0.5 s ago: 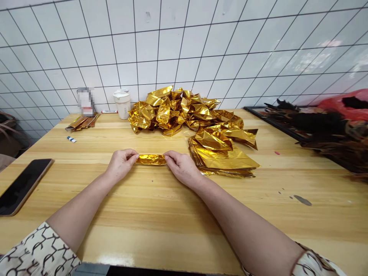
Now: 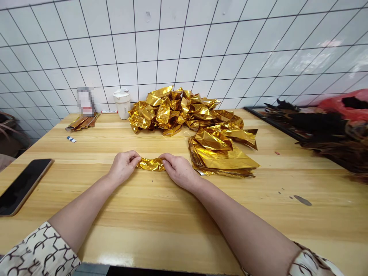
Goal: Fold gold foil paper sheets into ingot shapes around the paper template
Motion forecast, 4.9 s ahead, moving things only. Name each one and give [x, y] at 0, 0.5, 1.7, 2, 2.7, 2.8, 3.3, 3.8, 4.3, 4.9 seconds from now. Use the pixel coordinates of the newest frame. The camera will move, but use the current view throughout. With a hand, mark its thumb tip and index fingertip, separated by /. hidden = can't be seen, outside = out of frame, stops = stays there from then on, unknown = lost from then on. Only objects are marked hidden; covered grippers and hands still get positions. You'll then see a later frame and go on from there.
gold foil sheet folded into an ingot: [151, 164] [151, 163] [150, 164] [150, 163] [151, 163] [151, 162] [151, 162] [150, 163] [149, 160] [152, 147]
left hand: [140, 158]/[140, 162] [141, 158]/[140, 164] [143, 156]/[138, 163] [142, 156]/[138, 163] [143, 156]/[138, 164] [142, 156]/[138, 163] [142, 155]/[138, 163] [142, 155]/[138, 163] [138, 153]/[135, 161] [139, 147]/[136, 156]
right hand: [163, 159]/[156, 159] [162, 157]/[159, 164] [159, 157]/[153, 159] [160, 156]/[154, 158] [160, 156]/[154, 156] [160, 156]/[155, 158] [159, 156]/[154, 160] [159, 156]/[153, 159] [161, 162]/[153, 157] [167, 153]/[162, 155]

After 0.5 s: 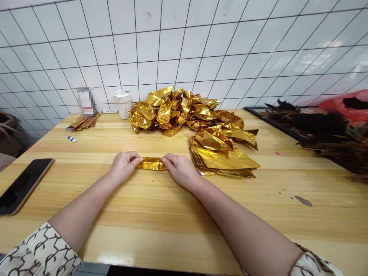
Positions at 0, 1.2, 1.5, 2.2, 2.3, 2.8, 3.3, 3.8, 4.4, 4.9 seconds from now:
gold foil sheet folded into an ingot: [152, 163] [151, 164] [151, 163] [152, 163] [151, 162] [151, 162] [151, 163] [149, 160] [152, 147] [206, 98]
left hand: [142, 158]/[140, 164] [143, 156]/[139, 163] [143, 156]/[138, 163] [143, 156]/[139, 164] [143, 156]/[139, 163] [142, 155]/[138, 163] [142, 155]/[138, 163] [139, 153]/[135, 161] [139, 147]/[137, 156] [139, 148]/[139, 157]
right hand: [162, 157]/[159, 165] [159, 157]/[154, 159] [161, 156]/[155, 158] [160, 156]/[155, 156] [160, 156]/[156, 158] [160, 156]/[155, 160] [160, 156]/[154, 160] [161, 162]/[154, 157] [168, 154]/[162, 155] [204, 115]/[205, 109]

